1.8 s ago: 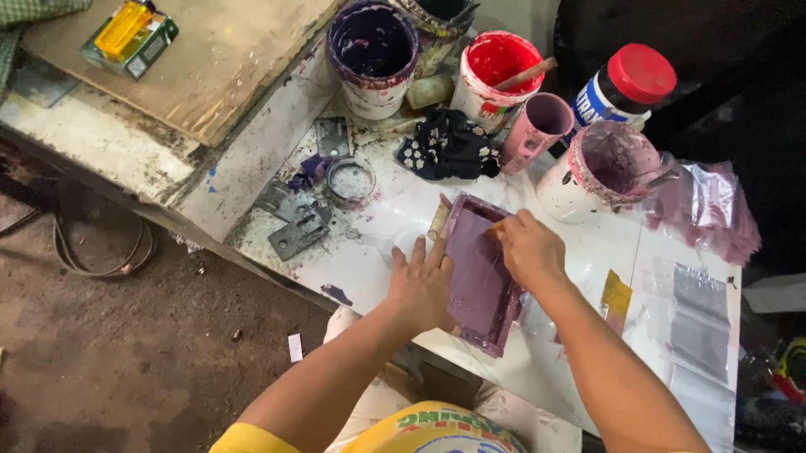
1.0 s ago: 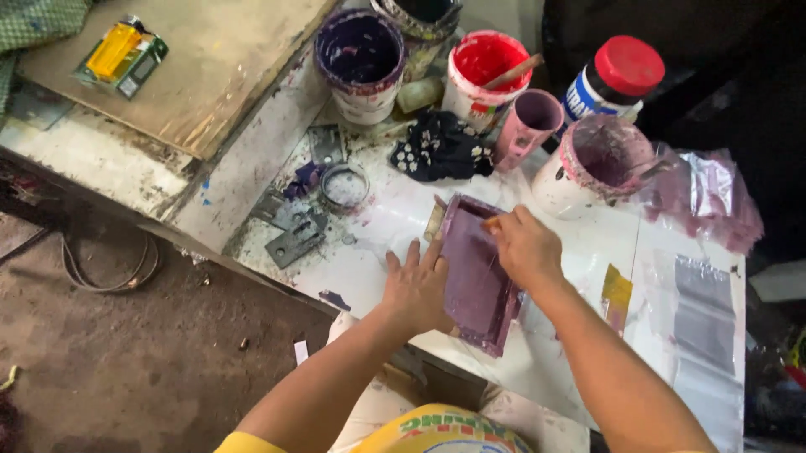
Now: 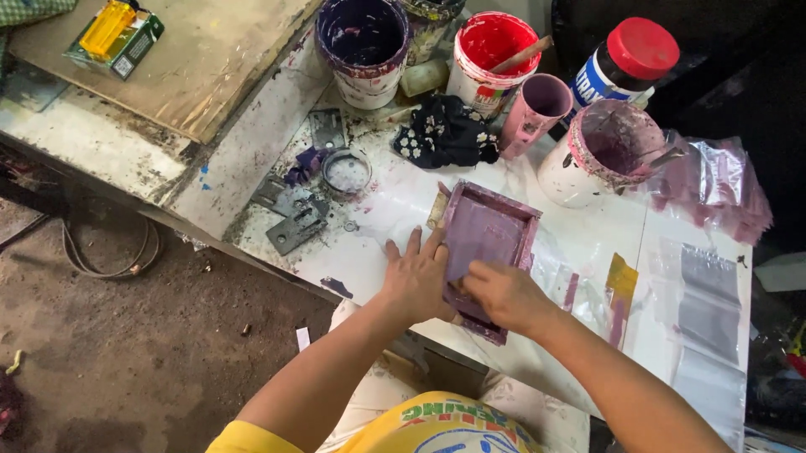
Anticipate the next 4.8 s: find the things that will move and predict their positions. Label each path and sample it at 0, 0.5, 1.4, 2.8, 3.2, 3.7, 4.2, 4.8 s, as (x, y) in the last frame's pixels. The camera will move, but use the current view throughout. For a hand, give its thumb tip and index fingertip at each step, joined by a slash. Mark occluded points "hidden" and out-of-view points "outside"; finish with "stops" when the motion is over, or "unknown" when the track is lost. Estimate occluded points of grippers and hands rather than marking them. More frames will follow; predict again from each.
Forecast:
small orange squeegee: (463, 286) (490, 278) (492, 221) (499, 209) (488, 234) (496, 210) (467, 304) (489, 215)
right hand: (469, 289)/(477, 296) (492, 270)/(494, 270) (495, 219)/(496, 217) (500, 214)/(503, 208) (489, 237)/(497, 239) (498, 218)/(503, 214) (476, 308)/(476, 311) (488, 220)/(491, 219)

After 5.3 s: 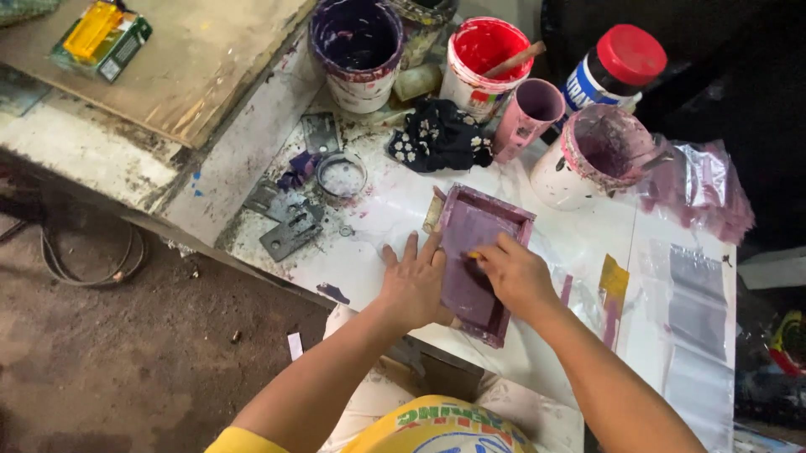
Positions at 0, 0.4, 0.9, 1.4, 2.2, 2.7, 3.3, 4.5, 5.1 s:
small orange squeegee: (475, 255) (458, 293) (488, 224) (463, 294) (466, 298) (490, 218) (482, 239) (485, 264) (482, 217)
right hand: (481, 260)/(479, 258) (474, 296)/(474, 306) (492, 226)/(497, 225) (470, 301)/(475, 306) (479, 301)/(482, 307) (489, 221)/(493, 221) (485, 242)/(488, 239) (481, 264)/(487, 266) (484, 222)/(485, 219)

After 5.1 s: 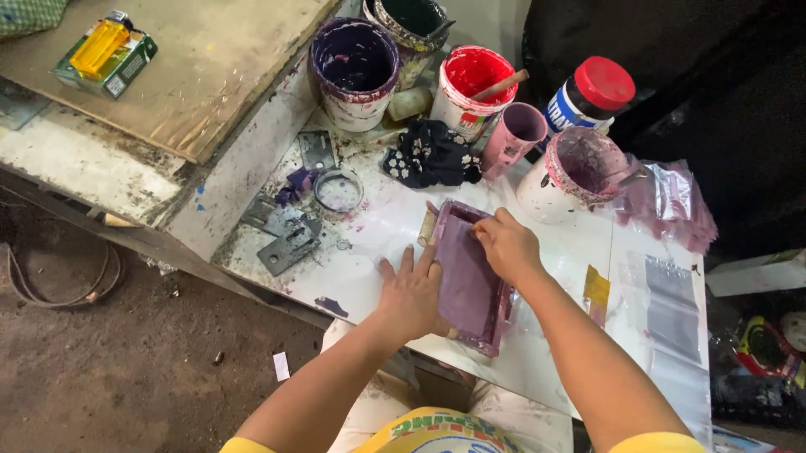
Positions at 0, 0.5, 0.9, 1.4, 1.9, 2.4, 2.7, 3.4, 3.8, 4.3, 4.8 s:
small orange squeegee: (476, 230) (466, 281) (454, 262) (482, 249) (459, 289) (488, 234) (474, 282) (478, 232) (459, 308) (460, 234) (478, 257)
right hand: (478, 235)/(478, 232) (471, 280)/(469, 277) (457, 263)/(458, 266) (484, 253)/(485, 248) (466, 294)/(468, 298) (489, 237)/(491, 234) (471, 286)/(477, 288) (477, 238)/(478, 237) (470, 313)/(472, 320) (464, 237)/(464, 237) (483, 259)/(483, 260)

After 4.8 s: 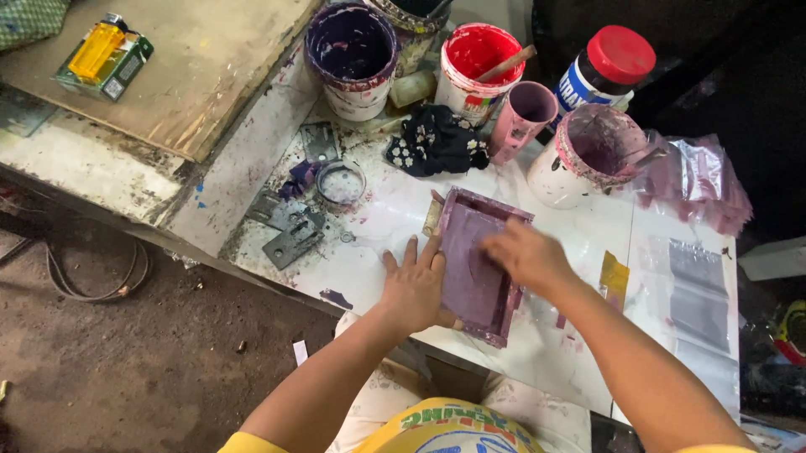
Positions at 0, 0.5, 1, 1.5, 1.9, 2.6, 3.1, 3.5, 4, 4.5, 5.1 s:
small orange squeegee: (486, 247) (472, 285) (482, 214) (465, 301) (493, 234) (488, 224) (471, 288) (471, 213) (462, 298) (484, 211) (470, 279)
right hand: (491, 248)/(491, 250) (478, 294)/(477, 295) (484, 217)/(485, 215) (472, 307)/(477, 311) (494, 240)/(500, 238) (492, 228)/(494, 224) (478, 294)/(478, 292) (475, 216)/(476, 213) (473, 304)/(478, 308) (486, 215)/(490, 213) (474, 283)/(474, 282)

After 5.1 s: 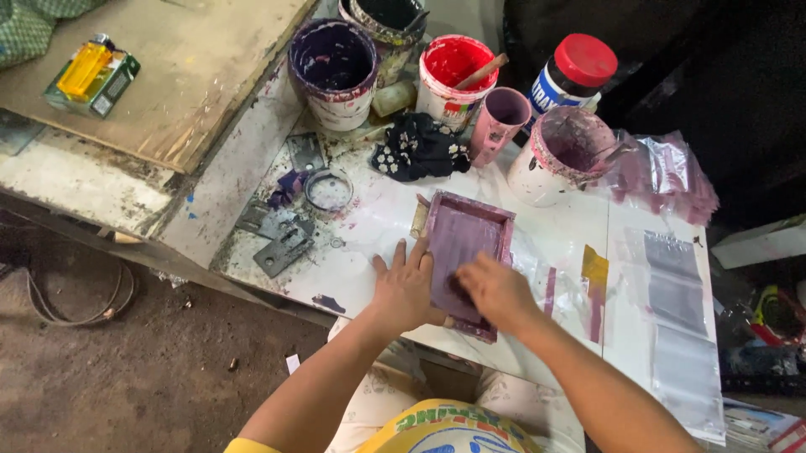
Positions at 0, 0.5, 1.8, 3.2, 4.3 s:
small orange squeegee: (458, 277) (471, 243) (473, 222) (454, 283) (476, 317)
right hand: (462, 280)/(462, 280) (469, 245)/(476, 246) (479, 226)/(479, 221) (458, 281)/(462, 281) (485, 312)/(485, 318)

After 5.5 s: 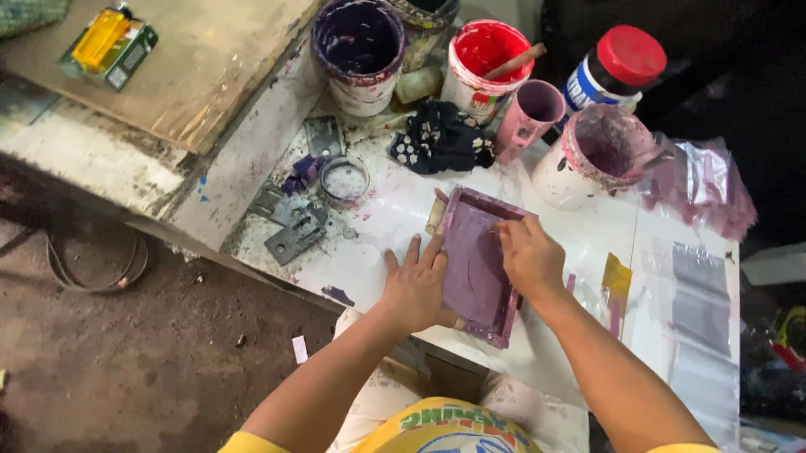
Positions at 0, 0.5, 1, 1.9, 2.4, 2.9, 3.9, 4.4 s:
small orange squeegee: (499, 229) (468, 199) (454, 270) (490, 238) (475, 207) (469, 274) (483, 226) (509, 218)
right hand: (501, 232)/(504, 231) (471, 203)/(471, 200) (461, 276)/(463, 278) (490, 243)/(494, 239) (477, 213)/(479, 209) (474, 281)/(476, 284) (485, 229)/(486, 226) (512, 224)/(515, 222)

